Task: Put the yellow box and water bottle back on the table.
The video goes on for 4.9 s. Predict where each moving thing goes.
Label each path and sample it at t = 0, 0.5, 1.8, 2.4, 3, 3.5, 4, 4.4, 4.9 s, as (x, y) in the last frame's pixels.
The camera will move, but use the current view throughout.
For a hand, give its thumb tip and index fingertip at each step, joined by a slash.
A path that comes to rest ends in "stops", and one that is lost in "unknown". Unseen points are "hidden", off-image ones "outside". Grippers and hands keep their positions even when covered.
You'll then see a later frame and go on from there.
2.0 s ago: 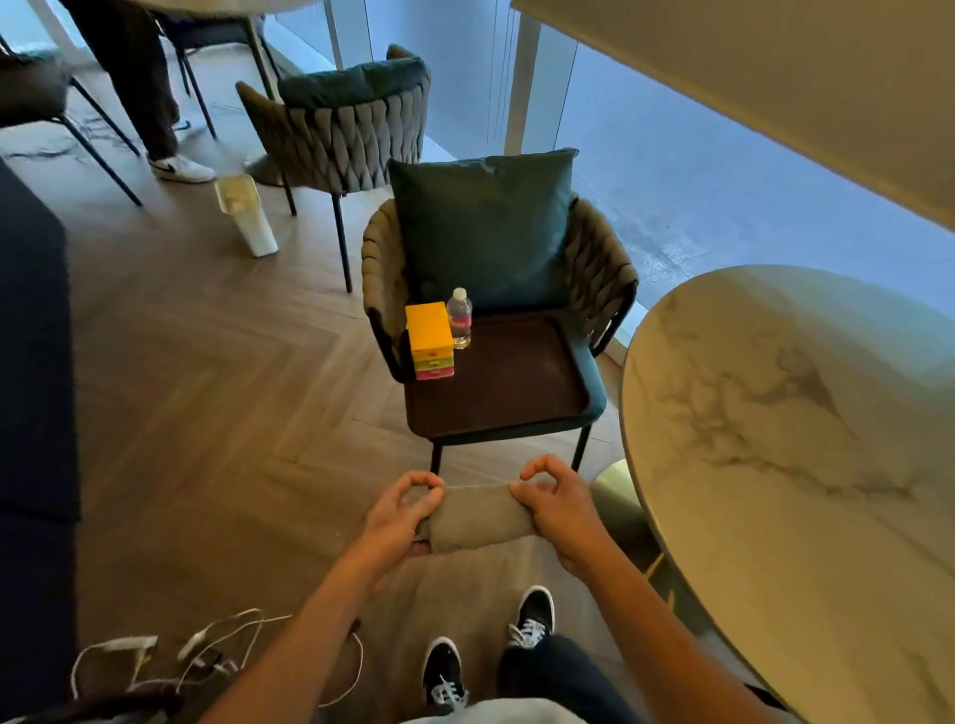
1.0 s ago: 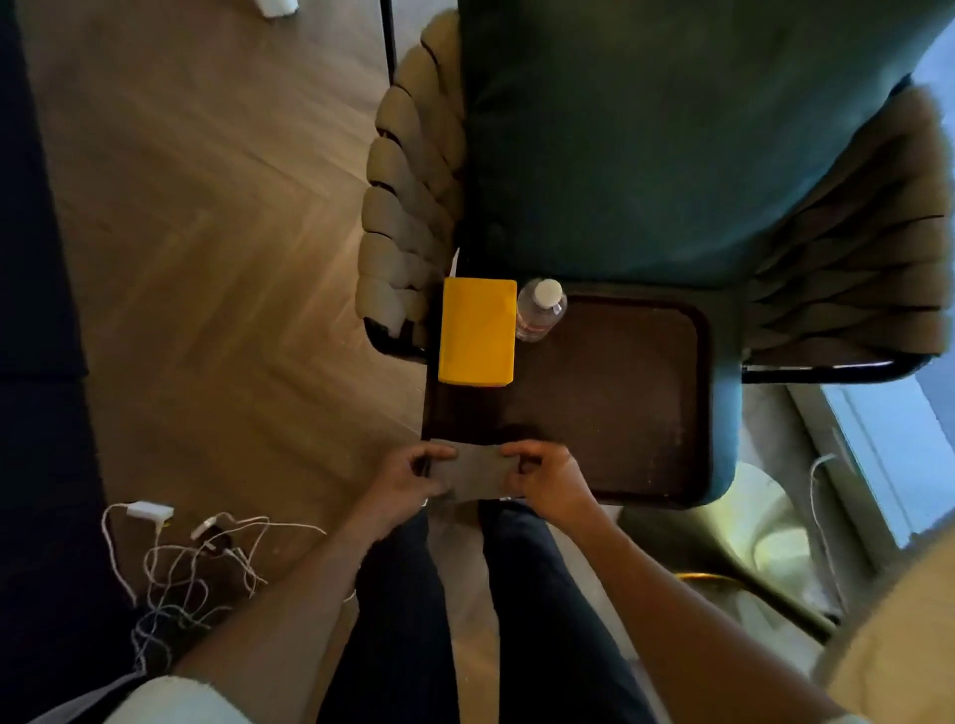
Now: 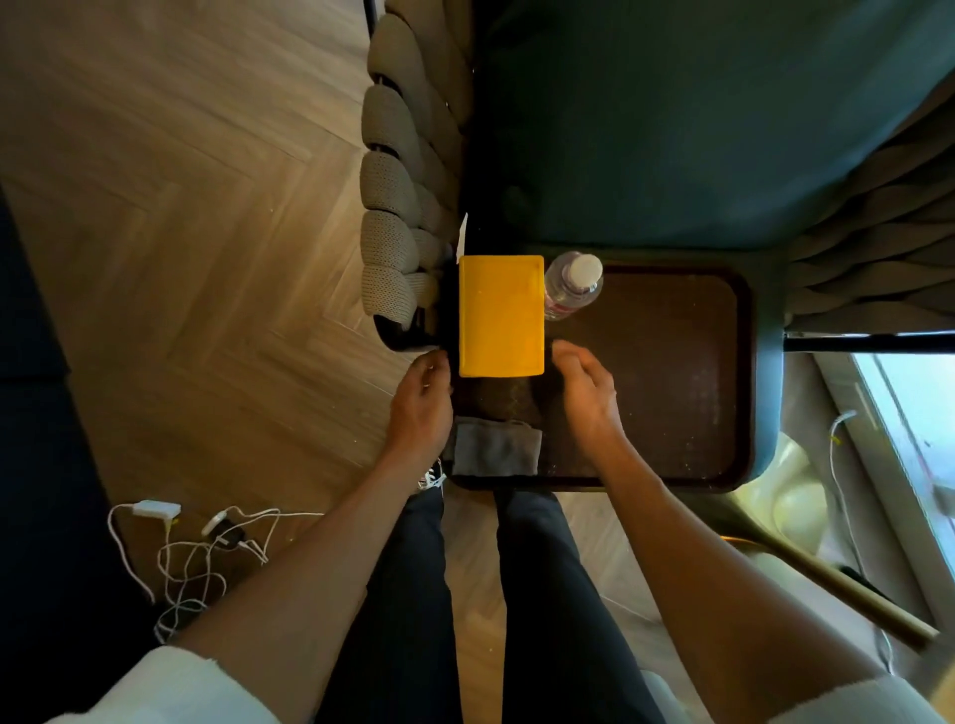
yellow box with green and pink drawers: (501, 315) (498, 317) outside outside outside outside outside outside outside
left hand: (447, 358)/(460, 356) (481, 340)/(466, 319) outside outside outside outside outside outside outside
right hand: (559, 349)/(549, 342) (511, 345)/(522, 324) outside outside outside outside outside outside outside

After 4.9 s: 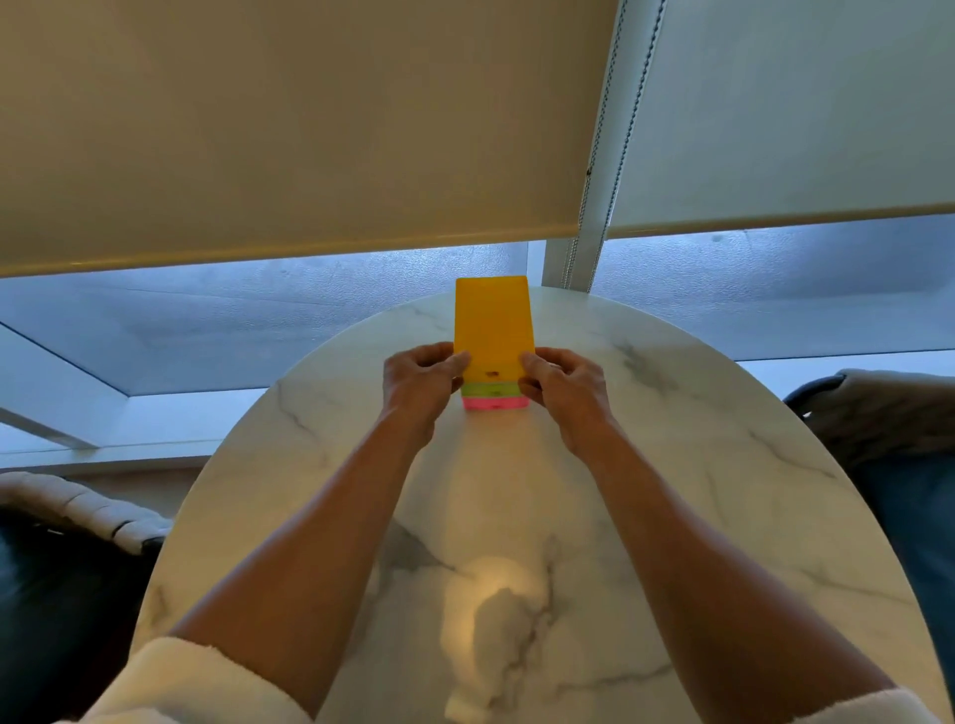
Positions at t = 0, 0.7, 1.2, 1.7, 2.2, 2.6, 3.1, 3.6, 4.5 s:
left hand: (467, 353)/(460, 347) (463, 338)/(453, 331) (453, 367)/(434, 368) (303, 581)/(305, 565) outside outside outside outside outside
right hand: (524, 353)/(527, 350) (521, 335)/(525, 334) (531, 361)/(533, 375) (387, 540)/(392, 552) outside outside outside outside outside

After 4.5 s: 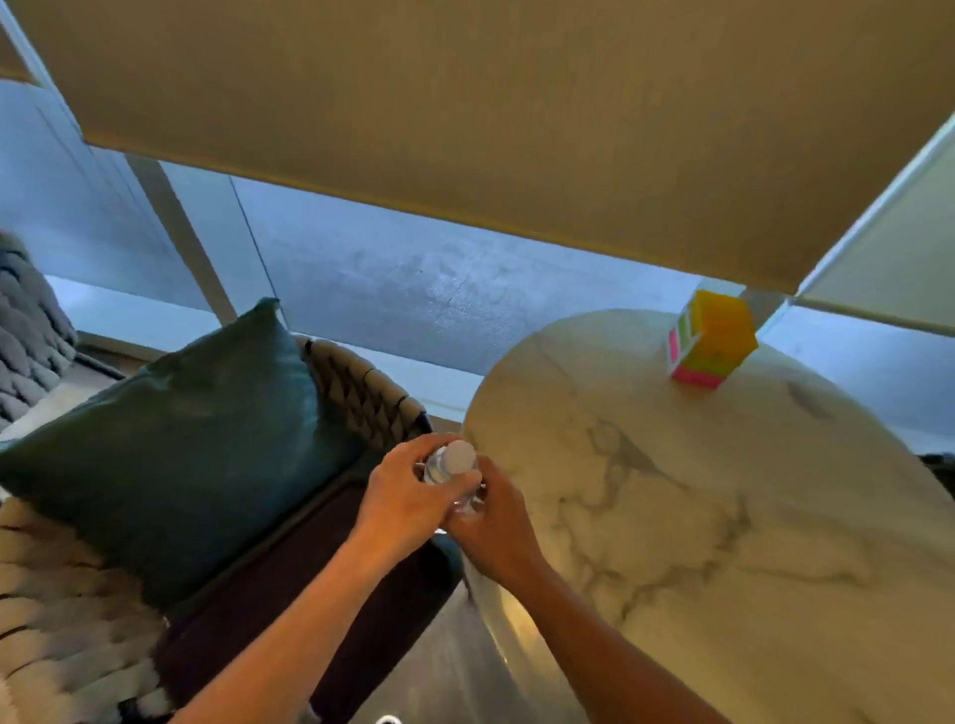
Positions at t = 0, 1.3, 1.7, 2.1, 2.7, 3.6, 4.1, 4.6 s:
yellow box with green and pink drawers: (712, 339) (712, 339) (713, 338) (702, 339) (698, 345) (694, 349) (698, 347) (690, 351)
small water bottle with pink label: (455, 473) (819, 514) (814, 513) (813, 518) (798, 508) (763, 341) (759, 333) (758, 335)
left hand: (479, 475)/(463, 438) (852, 444)/(839, 422) (760, 359)/(769, 328) (734, 345)/(762, 327) (731, 353)/(756, 335) (727, 358)/(753, 339) (758, 337)/(732, 304) (744, 330)/(715, 306)
right hand: (424, 499)/(442, 460) (819, 515)/(829, 497) (809, 518)/(830, 491) (812, 522)/(832, 492) (788, 517)/(825, 485) (756, 355)/(782, 337) (754, 351)/(776, 331) (751, 352)/(771, 334)

